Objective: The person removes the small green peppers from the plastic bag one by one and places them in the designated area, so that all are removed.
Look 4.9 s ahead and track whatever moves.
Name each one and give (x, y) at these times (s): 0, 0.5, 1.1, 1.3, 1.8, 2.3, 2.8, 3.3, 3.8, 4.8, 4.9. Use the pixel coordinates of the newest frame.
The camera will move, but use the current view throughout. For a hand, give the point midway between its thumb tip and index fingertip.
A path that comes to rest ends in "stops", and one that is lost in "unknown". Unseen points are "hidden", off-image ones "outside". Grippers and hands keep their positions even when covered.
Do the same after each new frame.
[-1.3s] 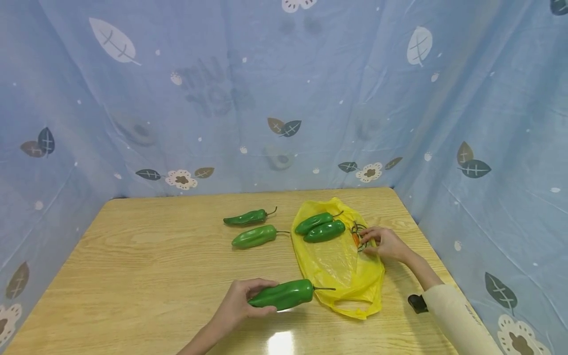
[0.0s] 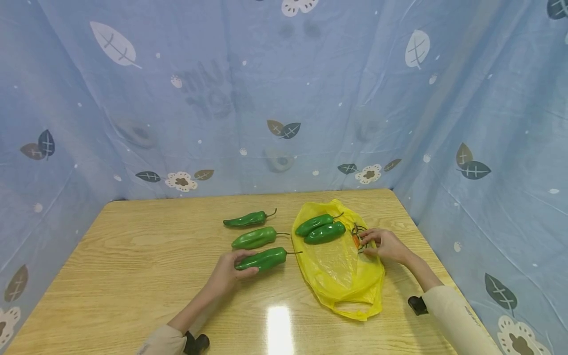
left hand: (260, 264) (259, 263) (260, 263) (260, 263) (262, 248) (273, 241) (288, 250) (301, 257) (322, 266) (332, 242) (332, 236)

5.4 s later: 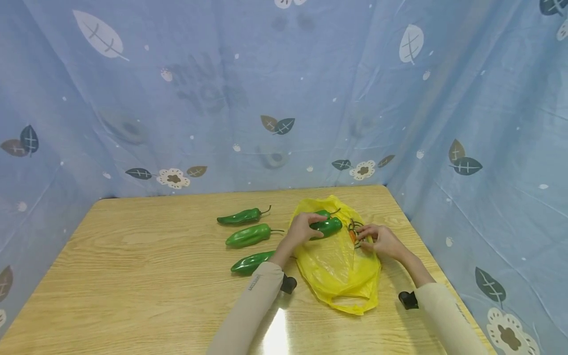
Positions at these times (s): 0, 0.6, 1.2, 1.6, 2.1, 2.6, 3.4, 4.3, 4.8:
stemless green pepper: (326, 228) (326, 228) (328, 228) (328, 227) (329, 227) (329, 225) (301, 260) (251, 301) (228, 294)
left hand: (327, 227) (326, 230) (328, 231) (327, 230) (327, 229) (327, 226) (297, 262) (245, 301) (223, 293)

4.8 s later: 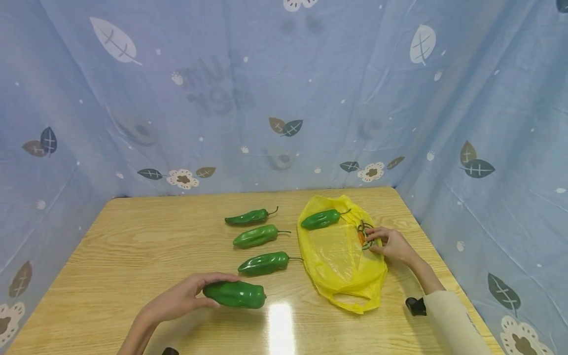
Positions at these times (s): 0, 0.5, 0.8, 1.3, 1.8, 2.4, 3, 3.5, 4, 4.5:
stemless green pepper: (235, 294) (212, 266) (200, 245) (194, 224) (197, 227) (203, 226) stops
left hand: (230, 293) (205, 268) (192, 248) (187, 227) (192, 229) (200, 229) (197, 228) (194, 226) (200, 210) (225, 221)

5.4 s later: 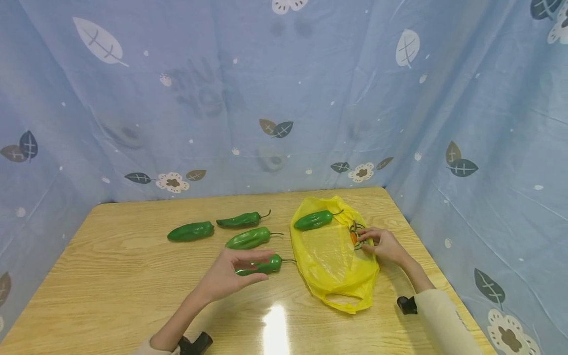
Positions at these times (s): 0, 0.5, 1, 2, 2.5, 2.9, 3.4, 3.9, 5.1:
green pepper with curved stem: (313, 220) (313, 220) (313, 220) (313, 220) (318, 219) (320, 218) (322, 221) (321, 222) (312, 204)
left hand: (271, 266) (307, 282) (329, 270) (328, 220) (325, 214) (322, 218) (323, 222) (322, 225) (313, 208)

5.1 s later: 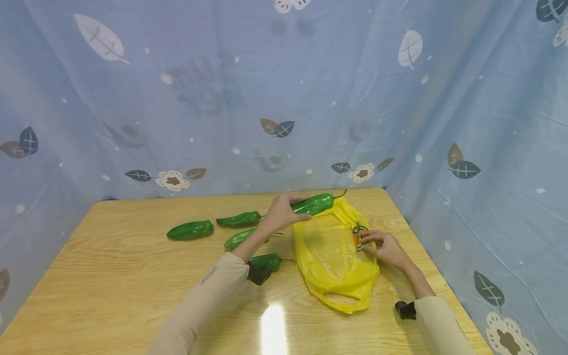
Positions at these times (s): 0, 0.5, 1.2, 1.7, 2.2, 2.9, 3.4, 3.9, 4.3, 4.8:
green pepper with curved stem: (312, 205) (307, 225) (299, 264) (279, 291) (268, 305) (230, 286) (206, 265) (183, 249) (181, 249) (179, 252)
left hand: (313, 208) (307, 229) (299, 268) (281, 296) (270, 310) (233, 289) (204, 268) (182, 252) (180, 252) (178, 255)

